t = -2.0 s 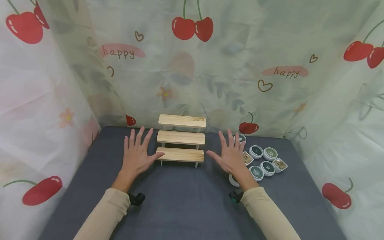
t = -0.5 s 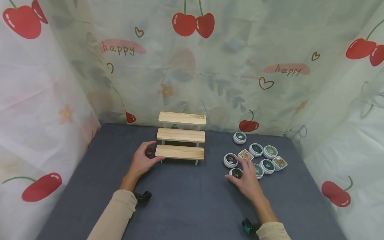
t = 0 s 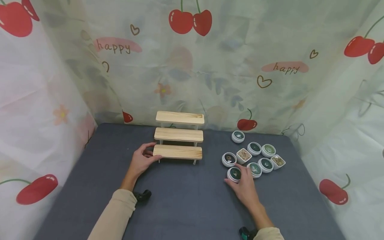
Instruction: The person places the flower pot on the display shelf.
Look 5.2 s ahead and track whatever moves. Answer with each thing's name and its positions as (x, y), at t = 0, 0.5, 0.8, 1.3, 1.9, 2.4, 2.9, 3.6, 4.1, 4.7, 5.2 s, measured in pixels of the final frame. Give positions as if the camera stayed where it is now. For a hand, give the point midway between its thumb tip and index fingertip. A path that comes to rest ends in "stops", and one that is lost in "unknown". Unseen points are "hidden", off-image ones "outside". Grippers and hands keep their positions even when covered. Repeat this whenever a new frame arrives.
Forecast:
round white pot with dark green top: (234, 175) (233, 173) (228, 168) (206, 156) (176, 150) (166, 147) (164, 148) stops
right hand: (230, 170) (229, 169) (221, 164) (204, 154) (176, 149) (167, 146) (164, 147) (166, 146) (188, 140) (223, 148) (224, 153)

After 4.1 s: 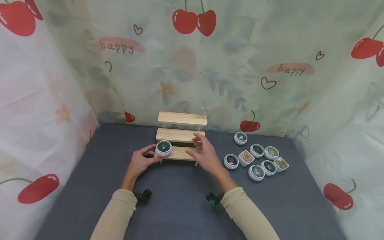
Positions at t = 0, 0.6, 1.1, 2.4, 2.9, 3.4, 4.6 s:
round white pot with dark brown top: (231, 161) (231, 161) (230, 161) (222, 150) (198, 147) (182, 150) (181, 150)
right hand: (190, 141) (225, 150) (227, 155) (218, 146) (196, 145) (182, 148) (203, 146)

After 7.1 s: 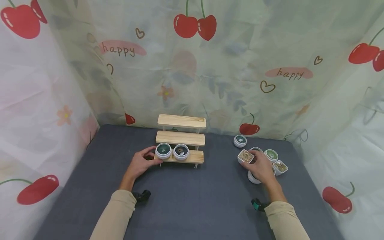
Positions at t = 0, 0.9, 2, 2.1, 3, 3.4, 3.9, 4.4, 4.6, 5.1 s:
square white pot with tan pebbles: (245, 157) (214, 150) (196, 151) stops
right hand: (243, 155) (213, 149) (198, 149) (198, 149) (215, 150) (235, 154) (250, 162) (249, 167) (246, 168) (243, 169)

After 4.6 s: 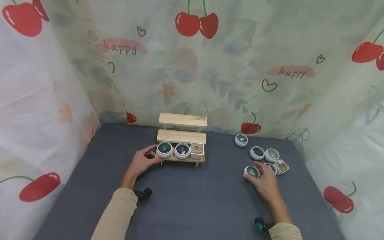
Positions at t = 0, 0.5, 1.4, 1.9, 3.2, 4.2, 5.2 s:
round white pot with teal top: (251, 173) (248, 172) (226, 152) (204, 139) (166, 131) stops
right hand: (247, 167) (244, 168) (222, 149) (202, 137) (167, 130) (176, 132) (225, 135)

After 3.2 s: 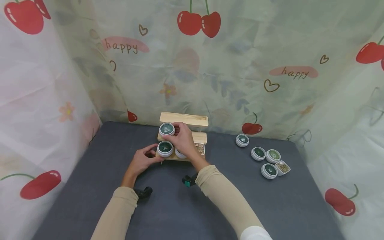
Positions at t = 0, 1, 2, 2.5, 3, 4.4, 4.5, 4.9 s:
round white pot with teal and white top: (242, 140) (242, 140) (242, 140) (242, 140) (241, 139) (228, 125) (225, 124) (210, 124)
right hand: (168, 130) (177, 132) (226, 135) (235, 133) (238, 136) (225, 123) (222, 122) (209, 123)

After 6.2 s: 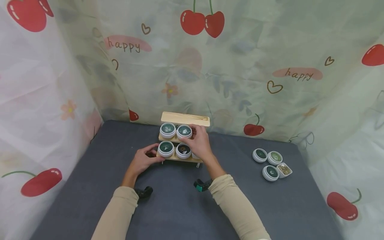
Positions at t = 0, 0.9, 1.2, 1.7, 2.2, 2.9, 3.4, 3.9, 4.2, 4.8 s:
round white pot with dark green top: (260, 155) (260, 155) (260, 155) (260, 155) (260, 155) (260, 154) (250, 143) (226, 133) (209, 133) (200, 134)
right hand: (185, 132) (204, 130) (219, 133) (245, 137) (256, 145) (256, 149) (247, 138) (223, 130) (209, 131) (200, 132)

